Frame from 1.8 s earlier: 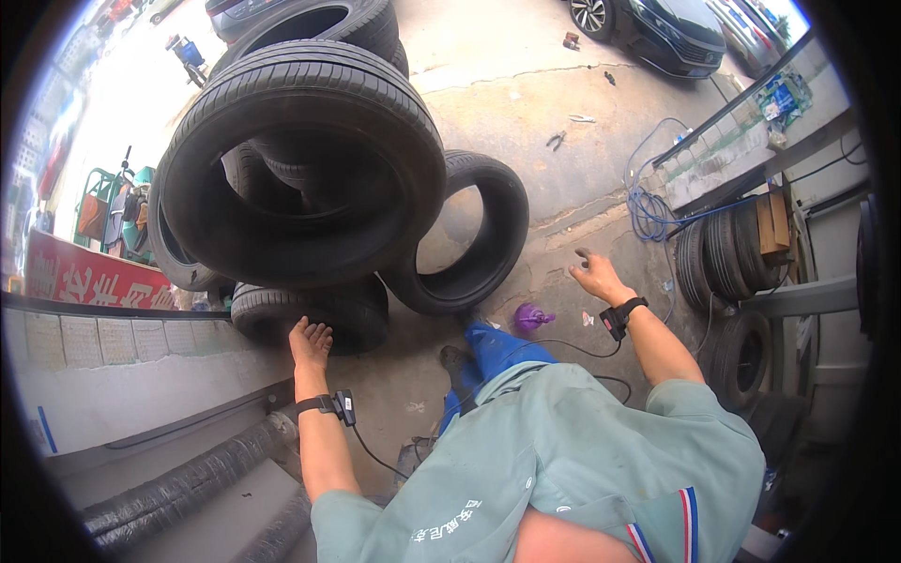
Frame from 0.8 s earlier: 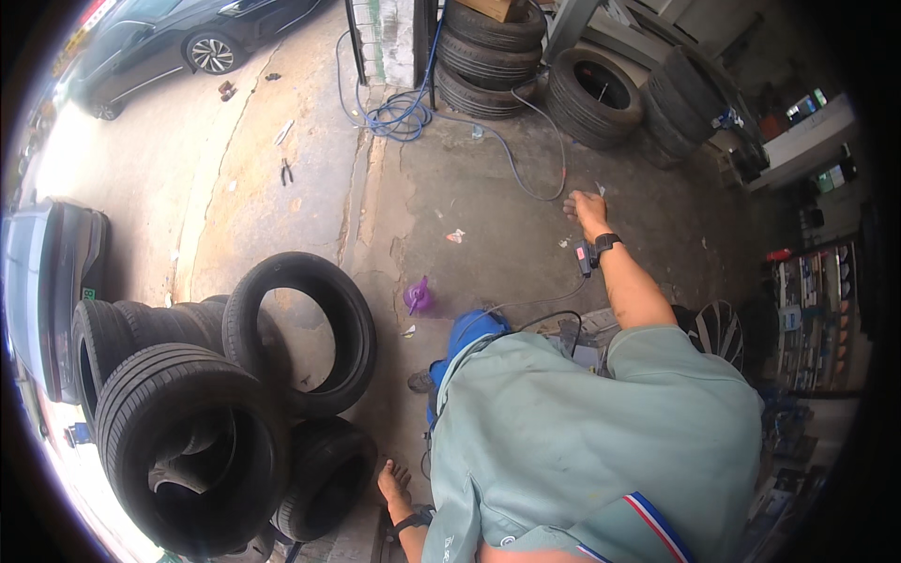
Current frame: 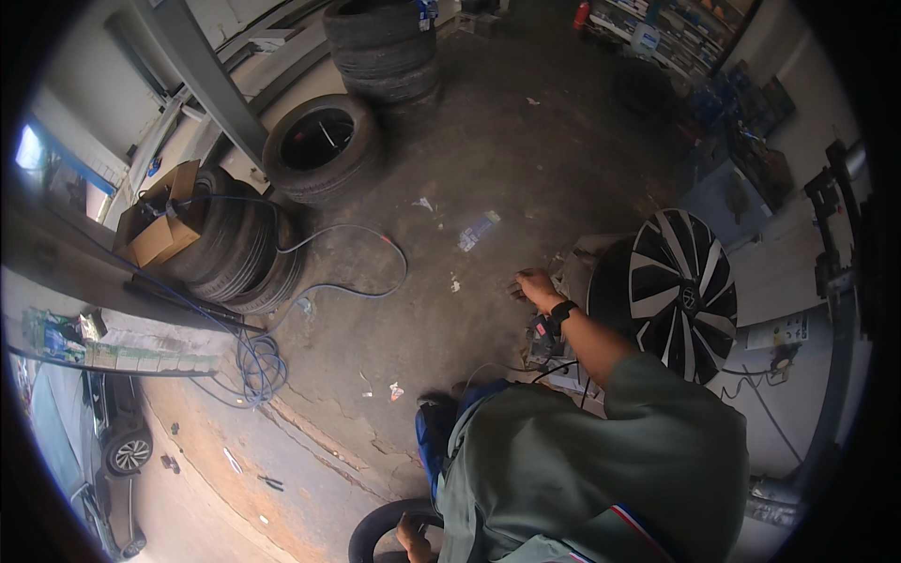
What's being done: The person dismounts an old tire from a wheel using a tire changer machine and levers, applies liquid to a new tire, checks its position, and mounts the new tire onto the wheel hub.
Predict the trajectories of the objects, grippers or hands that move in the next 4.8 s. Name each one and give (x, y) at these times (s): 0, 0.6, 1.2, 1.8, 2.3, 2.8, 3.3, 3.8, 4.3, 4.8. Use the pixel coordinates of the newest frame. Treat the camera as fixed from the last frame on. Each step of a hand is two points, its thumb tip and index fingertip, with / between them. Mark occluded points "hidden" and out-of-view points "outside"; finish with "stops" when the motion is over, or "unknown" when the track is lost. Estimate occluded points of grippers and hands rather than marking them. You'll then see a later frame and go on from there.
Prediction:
new black Michelin tire: (648, 87) (648, 87) (648, 87) (648, 87) (648, 87) (648, 87) (648, 87) (644, 83) (644, 82) (628, 87)
left hand: (410, 514)/(417, 510) (314, 353)/(315, 361) (357, 184)/(355, 194) (432, 99)/(428, 104) (483, 63)/(479, 67) (515, 38)/(514, 39) (565, 10)/(560, 13) (601, 26)/(597, 26) (635, 66)/(630, 69) (626, 69)/(638, 78)
right hand: (516, 274)/(511, 279) (585, 285)/(580, 287) (597, 185)/(592, 190) (631, 147)/(627, 152) (645, 103)/(643, 107) (644, 66)/(643, 70) (643, 61)/(638, 65) (643, 70)/(633, 79) (636, 75)/(633, 75) (609, 66)/(602, 74)

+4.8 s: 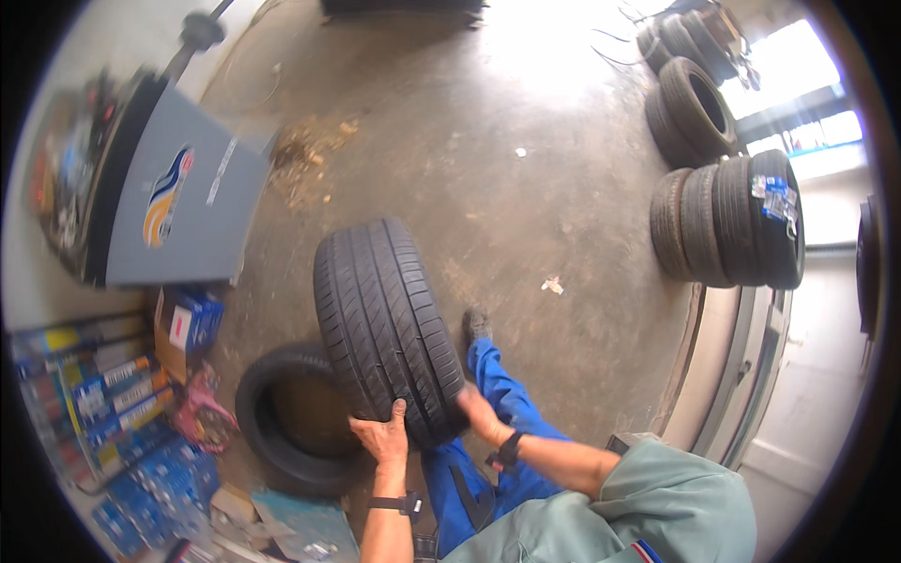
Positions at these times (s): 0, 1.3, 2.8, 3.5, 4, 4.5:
new black Michelin tire: (390, 332) (510, 81) outside outside outside outside
left hand: (401, 400)/(347, 409) (525, 51)/(481, 32) outside outside outside outside
right hand: (451, 398)/(455, 378) (543, 81)/(552, 114) outside outside outside outside

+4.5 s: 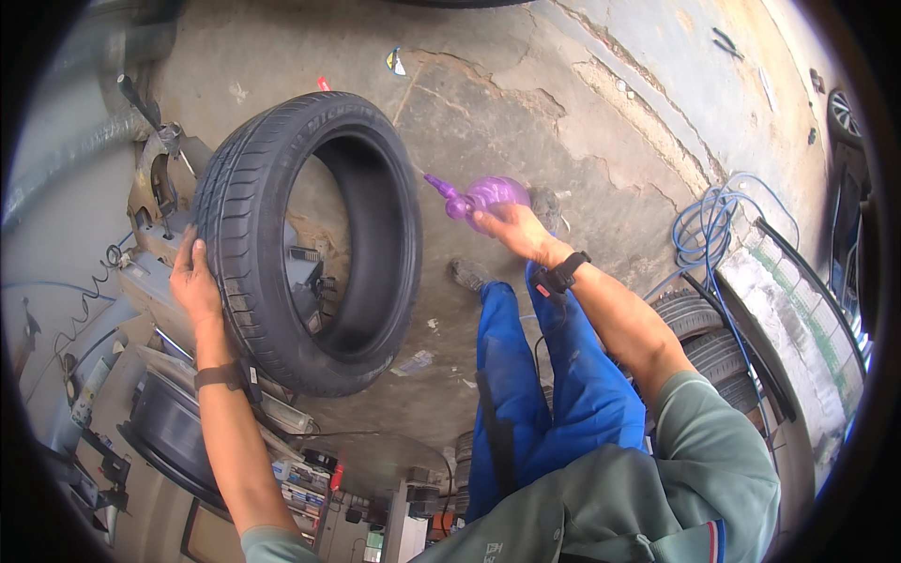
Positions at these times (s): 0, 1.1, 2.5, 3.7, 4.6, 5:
new black Michelin tire: (308, 243) (311, 270) (315, 253) (336, 308) (397, 282) (380, 255)
purple spray bottle: (486, 198) (459, 320) (504, 267) (606, 308) (638, 298) (665, 260)
left hand: (199, 240)/(192, 226) (190, 237)/(184, 227) (209, 245)/(201, 232) (340, 311)/(285, 300) (373, 271)/(303, 279) (352, 229)/(304, 232)
right hand: (477, 213)/(485, 223) (475, 360)/(490, 344) (482, 295)/(498, 286) (626, 306)/(609, 312) (672, 298)/(650, 313) (687, 265)/(670, 277)

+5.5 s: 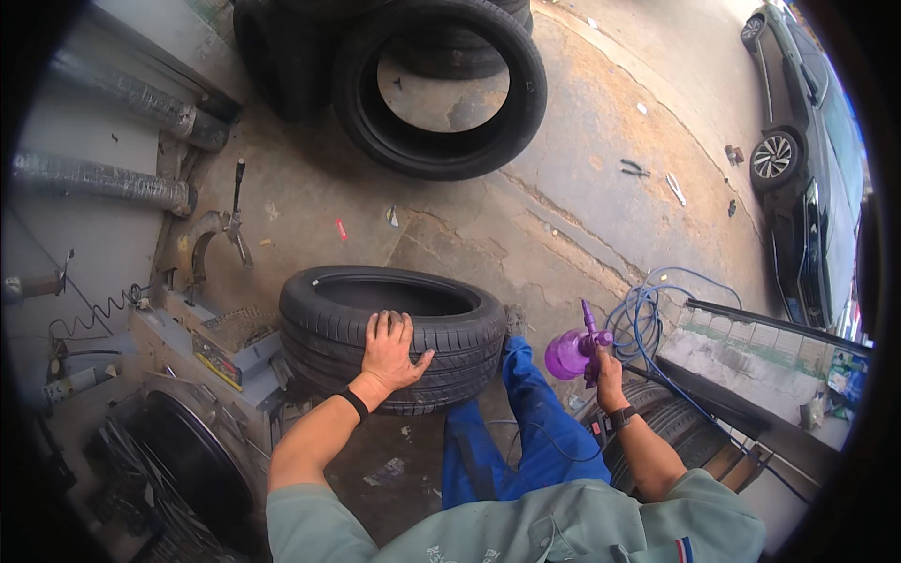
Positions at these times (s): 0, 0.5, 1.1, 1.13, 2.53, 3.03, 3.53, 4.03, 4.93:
new black Michelin tire: (393, 338) (373, 317) (374, 300) (375, 299) (375, 302) (379, 302) hidden hidden (383, 294)
purple spray bottle: (576, 353) (535, 330) (504, 314) (504, 313) (523, 315) (504, 340) (518, 341) (511, 321) (550, 262)
left hand: (428, 350)/(405, 314) (365, 342)/(344, 308) (334, 282)/(329, 252) (333, 281)/(328, 252) (333, 287)/(327, 258) (344, 290)/(338, 261) unknown
right hand: (602, 345)/(593, 363) (542, 342)/(546, 352) (502, 333)/(504, 333) (503, 335)/(505, 335) (510, 327)/(518, 331) (511, 377)/(512, 367) (499, 361)/(506, 360) (513, 340)/(518, 335) (560, 271)/(560, 276)

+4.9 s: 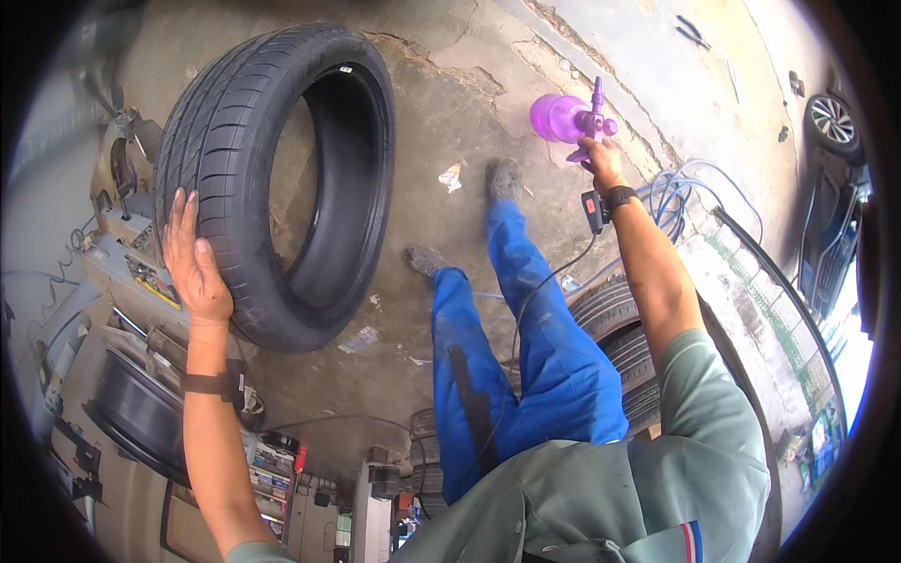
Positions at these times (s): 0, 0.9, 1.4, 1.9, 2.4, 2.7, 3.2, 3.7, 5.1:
new black Michelin tire: (277, 187) (262, 226) (321, 287) (347, 312) (364, 299) (383, 294) (379, 406) (366, 529) (149, 490)
purple spray bottle: (567, 120) (597, 104) (597, 104) (597, 104) (597, 104) (597, 104) hidden hidden hidden
left hand: (199, 238)/(193, 193) (297, 280)/(281, 233) (431, 332)/(420, 308) (424, 382)/(407, 366) (429, 355)/(381, 349) (441, 361)/(423, 359) (476, 381)/(501, 352) (491, 489)/(464, 477) (221, 528)/(228, 513)
right hand: (580, 135)/(578, 139) (491, 145)/(487, 132) (334, 293)/(303, 236) (420, 287)/(386, 227) (386, 315)/(402, 264) (392, 305)/(420, 252) (402, 433)/(403, 386) outside (69, 431)/(41, 396)

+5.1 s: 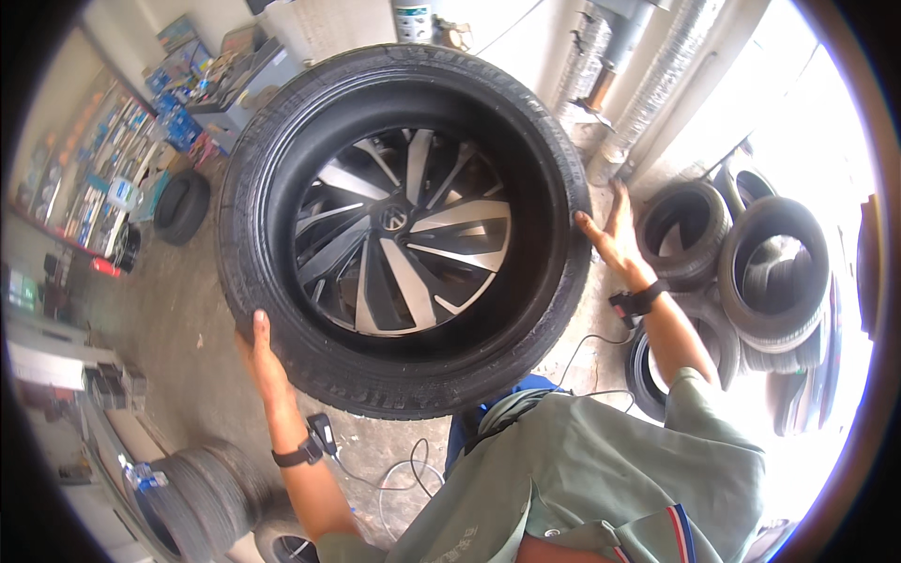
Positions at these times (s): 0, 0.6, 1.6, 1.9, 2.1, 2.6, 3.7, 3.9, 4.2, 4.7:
new black Michelin tire: (403, 232) (422, 215) (457, 220) (454, 224) (443, 232) (442, 276) (403, 210) (398, 208) (401, 198) (408, 187)
left hand: (258, 316)/(252, 314) (249, 308)/(238, 324) (288, 330)/(270, 350) (281, 336)/(262, 354) (278, 329)/(264, 346) (278, 316)/(256, 342) (241, 251)/(227, 271) (259, 252)/(229, 260) (258, 267)/(226, 276) (251, 273)/(231, 281)
right hand: (575, 217)/(598, 194) (559, 205)/(566, 213) (566, 210)/(551, 193) (571, 231)/(557, 212) (566, 233)/(561, 222) (573, 222)/(557, 222) (569, 206)/(560, 211) (569, 209)/(560, 212) stops

